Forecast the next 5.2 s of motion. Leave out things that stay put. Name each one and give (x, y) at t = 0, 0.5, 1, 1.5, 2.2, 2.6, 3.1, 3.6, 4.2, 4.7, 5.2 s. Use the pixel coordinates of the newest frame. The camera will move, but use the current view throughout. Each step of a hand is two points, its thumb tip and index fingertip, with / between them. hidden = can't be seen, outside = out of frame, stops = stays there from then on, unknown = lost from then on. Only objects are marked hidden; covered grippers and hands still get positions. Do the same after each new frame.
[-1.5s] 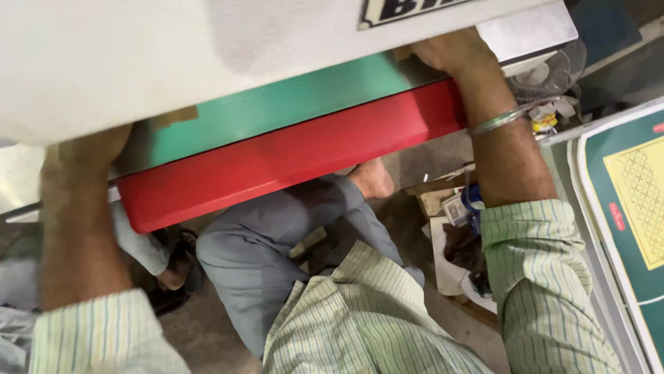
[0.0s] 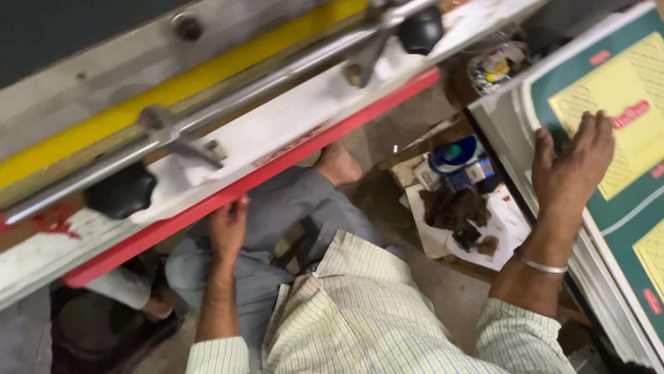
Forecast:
green and yellow printed sheet: (626, 171) outside outside (638, 167) (578, 143) (538, 108) (418, 47) hidden hidden hidden hidden
left hand: (246, 196)/(244, 191) (244, 192)/(241, 189) (245, 192)/(243, 186) (249, 188)/(246, 182) (252, 188)/(248, 184) (313, 215)/(309, 199) (288, 42)/(282, 26) (19, 44)/outside (123, 165)/(96, 153) (127, 191)/(104, 174) (252, 217)/(247, 212)
right hand: (542, 134)/(584, 115) (548, 153)/(563, 145) (565, 156)/(564, 147) (598, 147)/(596, 145) (588, 136)/(579, 130) (484, 91)/(480, 72) (352, 61)/(337, 43) (314, 12)/(315, 2) (366, 19)/(366, 6) (402, 11)/outside (521, 138)/(553, 114)

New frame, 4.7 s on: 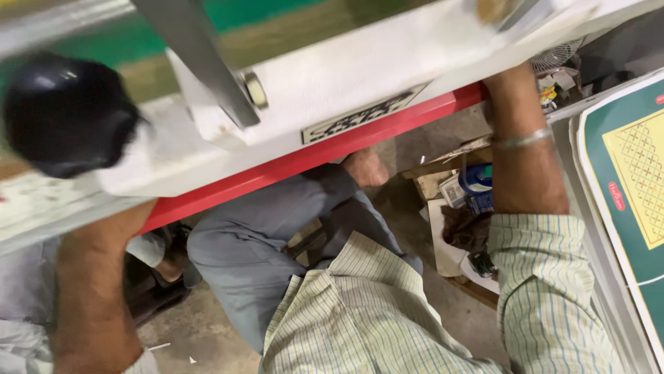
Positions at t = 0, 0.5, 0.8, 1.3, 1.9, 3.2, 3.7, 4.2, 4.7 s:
green and yellow printed sheet: (629, 213) (629, 213) (629, 213) (629, 200) (625, 184) (483, 175) (383, 150) hidden hidden
left hand: (163, 162)/(144, 143) (273, 206)/(270, 200) (270, 174)/(266, 165) (266, 172)/(266, 163) (265, 171)/(265, 160) (357, 203)/(358, 195) (313, 95)/(312, 86) (168, 98)/(155, 86) (197, 151)/(188, 137)
right hand: (460, 20)/outside (567, 167)/(608, 148) (583, 191)/(612, 179) (597, 193)/(614, 185) outside (493, 115)/(493, 99) (390, 112)/(379, 101) (379, 40)/(384, 39) (421, 58)/(420, 52)

